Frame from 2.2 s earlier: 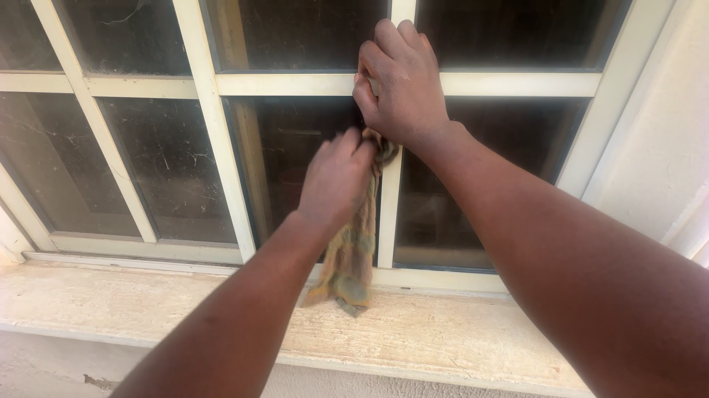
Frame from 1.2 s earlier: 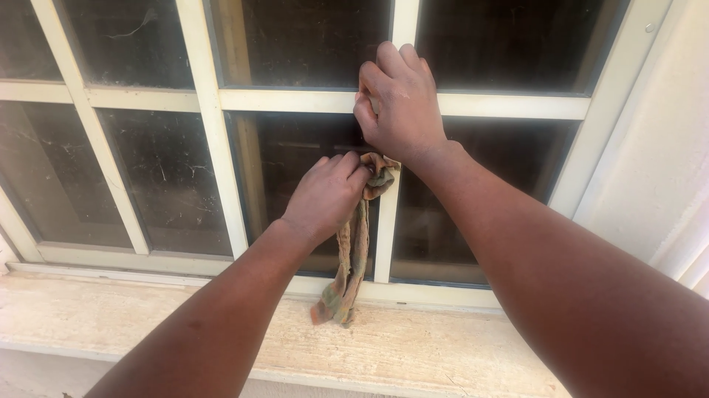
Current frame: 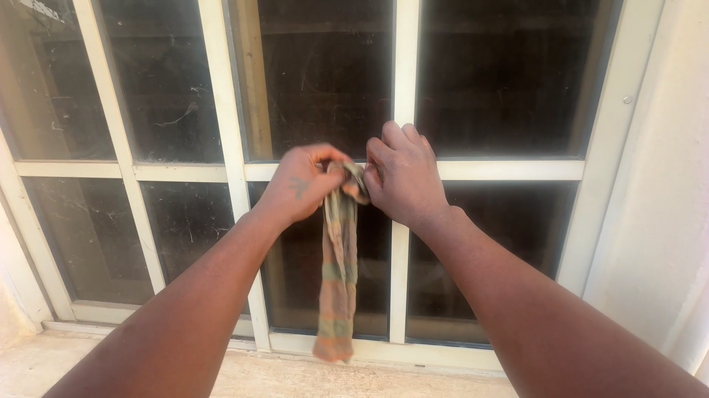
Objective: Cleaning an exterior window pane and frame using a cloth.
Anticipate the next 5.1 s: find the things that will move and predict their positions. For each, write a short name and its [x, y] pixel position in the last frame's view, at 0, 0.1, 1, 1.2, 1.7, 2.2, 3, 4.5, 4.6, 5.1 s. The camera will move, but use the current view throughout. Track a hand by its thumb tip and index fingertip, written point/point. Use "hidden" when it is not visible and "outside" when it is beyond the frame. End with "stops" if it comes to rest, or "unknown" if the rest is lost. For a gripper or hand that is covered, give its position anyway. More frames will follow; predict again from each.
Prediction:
orange and green patterned cloth: [340, 243] [333, 206] [305, 90] [285, 48] [264, 100] [235, 66] [260, 85] outside outside outside
left hand: [340, 163]/[352, 159] [317, 109]/[323, 101] [340, 100]/[324, 49] [325, 62]/[305, 12] [296, 112]/[265, 62] [256, 45]/[195, 6] [293, 63]/[244, 5] outside outside outside
right hand: [371, 160]/[371, 159] [373, 158]/[373, 158] [385, 158]/[384, 156] [383, 158]/[383, 156] [386, 155]/[385, 157] [380, 156]/[377, 155] [364, 120]/[376, 136] outside outside outside

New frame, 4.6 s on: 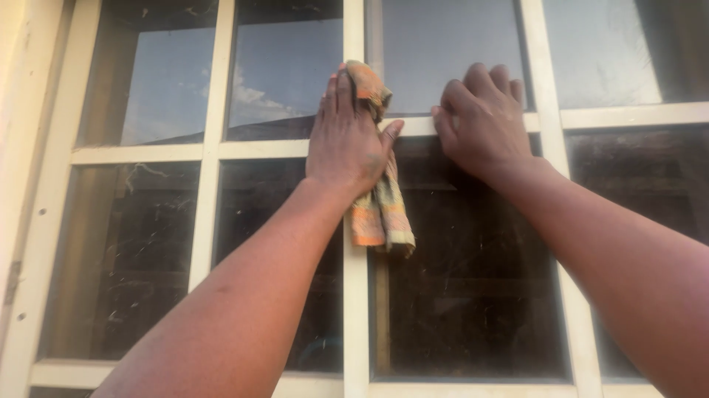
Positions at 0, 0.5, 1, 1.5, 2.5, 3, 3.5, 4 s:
orange and green patterned cloth: [377, 160] [369, 182] [359, 137] [352, 150] [352, 109] [339, 62] [337, 99] [352, 100]
left hand: [396, 116]/[350, 72] [391, 142]/[343, 99] [376, 87]/[330, 55] [378, 92]/[334, 55] [367, 46]/[322, 18] [355, 11]/outside [352, 48]/[319, 43] [363, 46]/[318, 6]
right hand: [436, 108]/[451, 113] [432, 95]/[440, 105] [423, 99]/[428, 108] [415, 88]/[424, 94] [413, 84]/[419, 90] [406, 90]/[416, 97] [392, 74]/[405, 80] [411, 95]/[418, 105]

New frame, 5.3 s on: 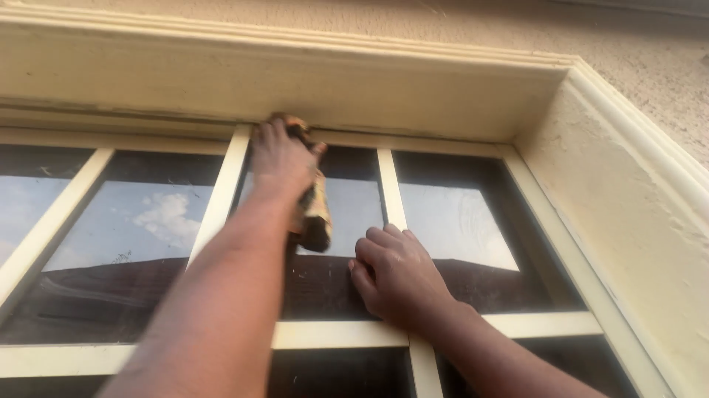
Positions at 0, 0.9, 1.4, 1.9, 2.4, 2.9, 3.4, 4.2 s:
orange and green patterned cloth: [308, 188] [359, 188] [355, 186] [357, 137] [316, 122] [445, 136] [385, 135] [395, 164]
left hand: [336, 144]/[294, 148] [381, 161]/[365, 148] [362, 155]/[354, 163] [371, 134]/[357, 138] [316, 166]/[306, 142] [312, 173]/[301, 153] [304, 172]/[296, 148] [322, 205]/[312, 178]
right hand: [339, 256]/[348, 267] [325, 267]/[324, 273] [345, 237]/[353, 217] [335, 187]/[349, 153] [320, 162]/[318, 119] [431, 146]/[441, 148] [381, 163]/[379, 150] [374, 185]/[371, 176]

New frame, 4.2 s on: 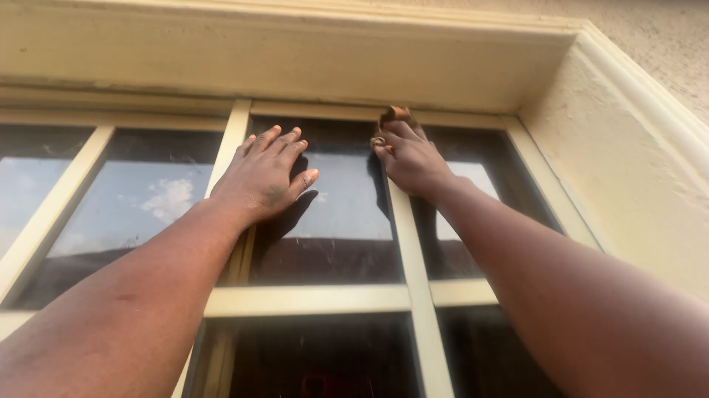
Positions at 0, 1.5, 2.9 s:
orange and green patterned cloth: [393, 122] [364, 227] [367, 276]
left hand: [317, 167]/[306, 139] [336, 314]/[324, 254] [327, 337]/[324, 295]
right hand: [372, 145]/[368, 136] [346, 288]/[345, 248] [354, 323]/[356, 279]

